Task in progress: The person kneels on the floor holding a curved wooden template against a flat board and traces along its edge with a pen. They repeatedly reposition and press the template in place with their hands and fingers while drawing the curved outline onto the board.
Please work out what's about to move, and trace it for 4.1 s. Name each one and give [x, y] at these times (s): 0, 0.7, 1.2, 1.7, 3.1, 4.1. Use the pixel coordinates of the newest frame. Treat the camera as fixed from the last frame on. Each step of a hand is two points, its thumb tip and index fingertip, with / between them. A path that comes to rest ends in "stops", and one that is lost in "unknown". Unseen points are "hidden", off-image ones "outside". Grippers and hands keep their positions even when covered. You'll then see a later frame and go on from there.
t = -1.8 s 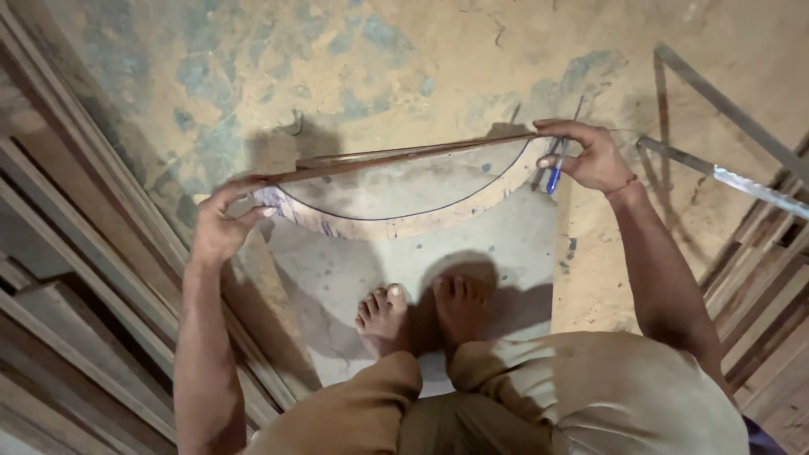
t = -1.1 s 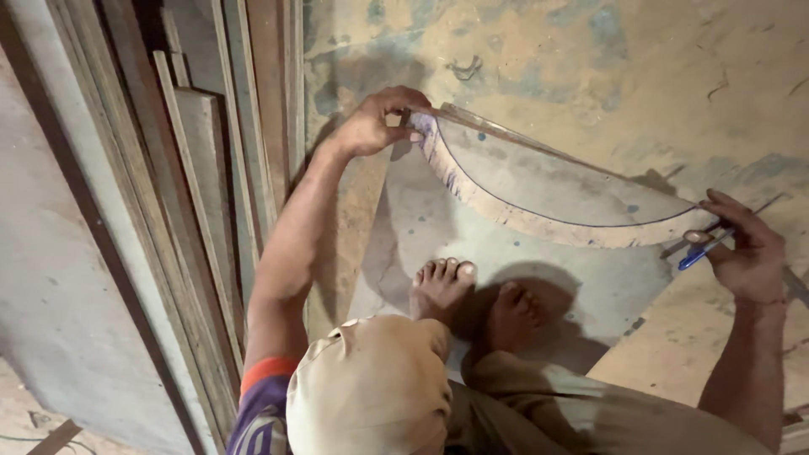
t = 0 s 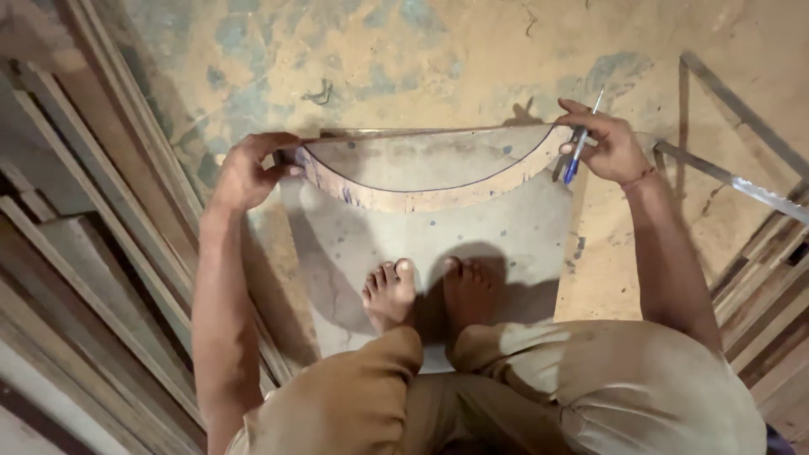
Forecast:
blue ballpoint pen: [583, 139] [583, 140] [582, 139] [379, 166] [426, 205] [575, 180]
left hand: [294, 171]/[295, 139] [389, 222]/[376, 194] [453, 242]/[446, 199] [446, 245]/[445, 203] [435, 238]/[435, 206] [426, 233]/[449, 202]
right hand: [561, 149]/[558, 120] [562, 151]/[562, 120] [559, 151]/[559, 121] [355, 168]/[351, 153] [412, 207]/[417, 203] [556, 164]/[550, 148]

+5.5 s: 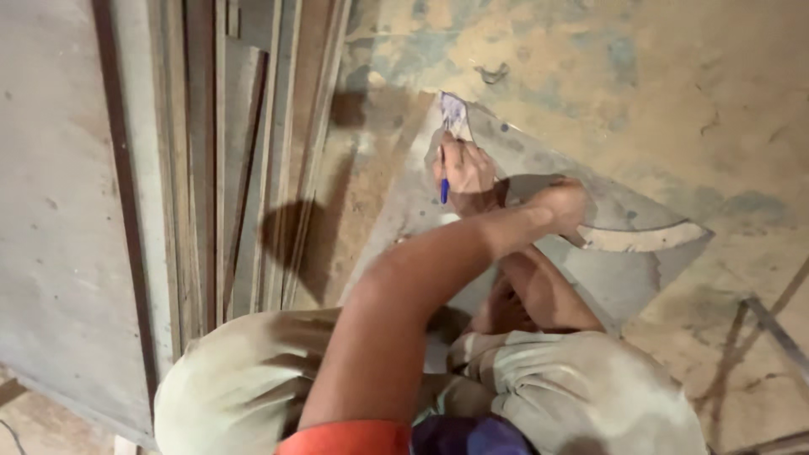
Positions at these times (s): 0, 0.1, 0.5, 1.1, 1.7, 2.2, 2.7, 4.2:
blue ballpoint pen: [445, 171] [439, 163] [426, 142] [516, 223] [600, 299] [692, 299] [702, 274] [626, 313]
left hand: [570, 235]/[579, 242] [573, 235]/[583, 240] [579, 237]/[585, 239] [574, 239]/[575, 235] [558, 241]/[553, 222] [550, 217]/[562, 238] [552, 217]/[563, 239] [496, 168]/[525, 158]
right hand: [433, 156]/[438, 136] [429, 147]/[434, 127] [422, 122]/[431, 102] [438, 197]/[443, 191] [588, 277]/[591, 267] [679, 270]/[673, 266] [708, 249]/[713, 246] [634, 287]/[649, 277]

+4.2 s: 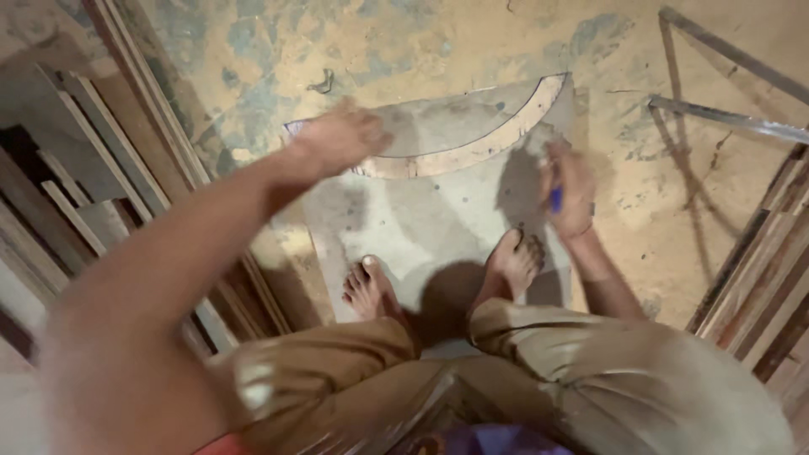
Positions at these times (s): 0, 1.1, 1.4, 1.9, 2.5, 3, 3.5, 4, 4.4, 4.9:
curved wooden template: [432, 164] [436, 201] [436, 202] [446, 197] [451, 195] [437, 199] [437, 200] [438, 198] [441, 196] [446, 193]
blue ballpoint pen: [556, 183] [562, 158] [563, 157] [564, 155] [567, 155] [561, 159] [560, 160] [560, 159] [560, 155] [560, 152]
left hand: [374, 150]/[392, 126] [338, 195]/[307, 172] [344, 198]/[305, 175] [343, 193]/[304, 170] [347, 194]/[309, 166] [343, 196]/[308, 169] [342, 195]/[306, 169] [344, 193]/[305, 167] [344, 194]/[308, 172] [435, 224]/[414, 193]
right hand: [545, 159]/[549, 142] [539, 156]/[561, 128] [536, 154]/[562, 121] [534, 151]/[564, 119] [537, 151]/[568, 118] [533, 156]/[564, 123] [529, 156]/[564, 123] [527, 157]/[564, 122] [528, 156]/[561, 117] [531, 153]/[559, 117]

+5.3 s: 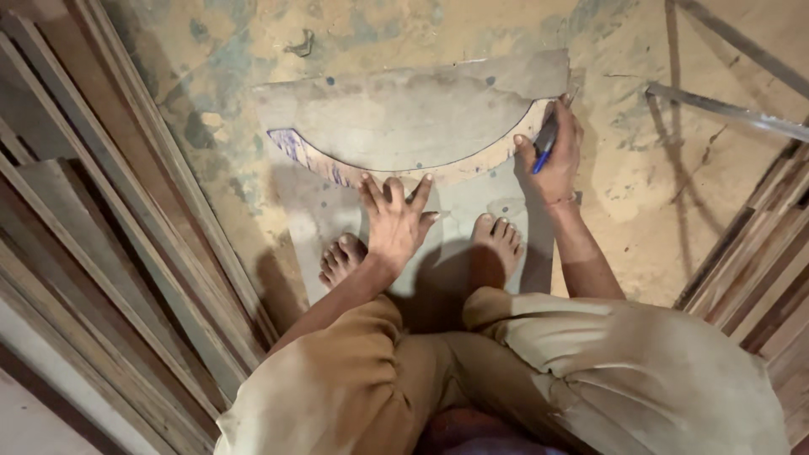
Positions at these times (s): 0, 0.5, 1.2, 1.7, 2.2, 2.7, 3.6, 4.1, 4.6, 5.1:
blue ballpoint pen: [550, 144] [511, 149] [309, 99] [330, 120] [374, 160] [438, 167] [584, 81] [603, 91] [593, 131] [540, 189]
left hand: [433, 216]/[426, 175] [435, 224]/[434, 173] [440, 207]/[450, 173] [439, 215]/[446, 195] [439, 212]/[434, 208] [420, 220]/[427, 175] [420, 227]/[426, 176] [405, 207]/[427, 172] [399, 177]/[424, 178] [415, 169]/[439, 182]
right hand: [518, 137]/[561, 101] [486, 127]/[486, 102] [289, 116]/[285, 109] [311, 125]/[309, 121] [363, 167]/[355, 162] [429, 173]/[433, 168] [556, 91]/[554, 85] [578, 98]/[577, 91] [569, 117]/[574, 108] [526, 172]/[527, 165]

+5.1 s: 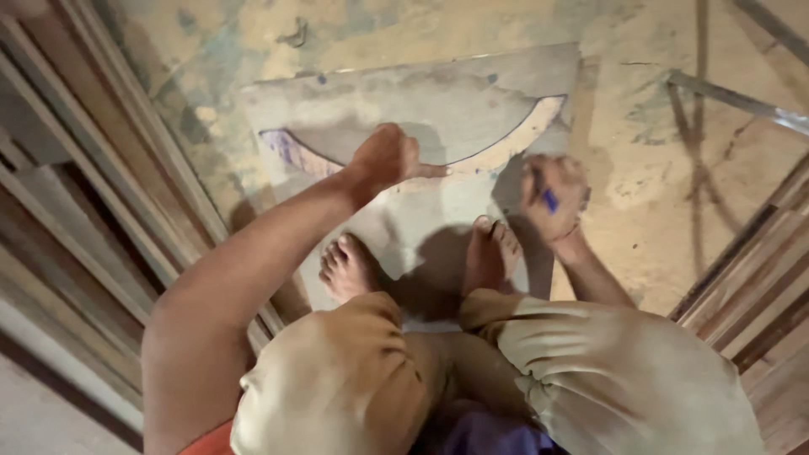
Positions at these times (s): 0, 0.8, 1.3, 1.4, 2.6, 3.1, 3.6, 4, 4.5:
curved wooden template: [420, 174] [436, 172] [437, 176] [437, 172] [421, 204] [423, 213] [435, 210] [430, 211] [425, 213]
blue ballpoint pen: [542, 188] [386, 185] [290, 183] [302, 198] [551, 168] [555, 184] [560, 175] [558, 184] [553, 181]
left hand: [415, 163]/[440, 175] [461, 165]/[442, 158] [444, 167]/[458, 168] [441, 166]/[456, 164] [311, 187]/[281, 162] [319, 198]/[284, 175] [321, 193]/[288, 172] [322, 197]/[288, 174] [320, 198]/[298, 183]
right hand: [529, 171]/[530, 163] [325, 206]/[308, 186] [286, 163]/[268, 144] [299, 181]/[281, 160] [528, 161]/[556, 132] [527, 172]/[564, 144] [528, 168]/[566, 139] [529, 170]/[565, 141] [526, 171]/[558, 146]

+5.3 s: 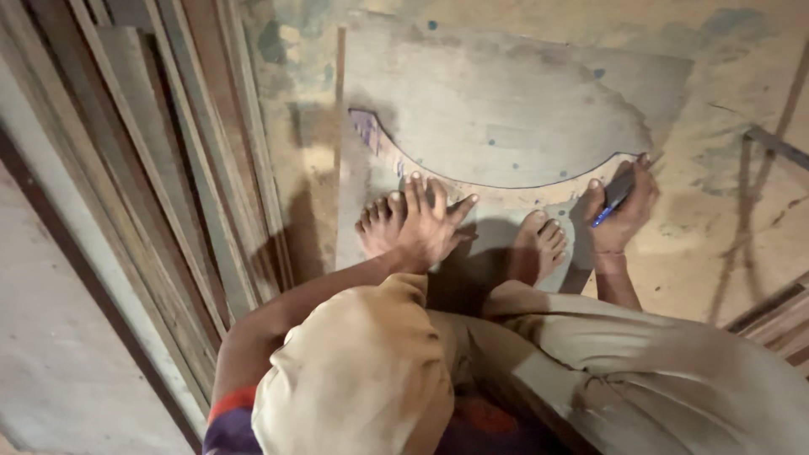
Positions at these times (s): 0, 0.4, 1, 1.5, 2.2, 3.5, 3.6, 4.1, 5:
curved wooden template: [487, 196] [479, 194] [479, 196] [480, 195] [471, 196] [470, 195] [469, 194] [471, 194] [482, 194]
blue ballpoint pen: [619, 197] [528, 164] [392, 101] [406, 132] [512, 197] [685, 170] [694, 183] [655, 202] hidden
left hand: [469, 235]/[474, 194] [453, 221]/[475, 191] [462, 219]/[483, 192] [474, 223]/[483, 193] [452, 228]/[469, 195] [445, 236]/[463, 197] [443, 228]/[462, 196] [440, 185]/[453, 192] [493, 204]/[467, 183]
right hand: [592, 181]/[638, 160] [501, 143]/[506, 121] [371, 109]/[367, 100] [389, 127]/[384, 119] [503, 199]/[501, 191] [659, 164]/[659, 160] [662, 169]/[665, 163] [641, 181]/[648, 175] [486, 230]/[489, 223]

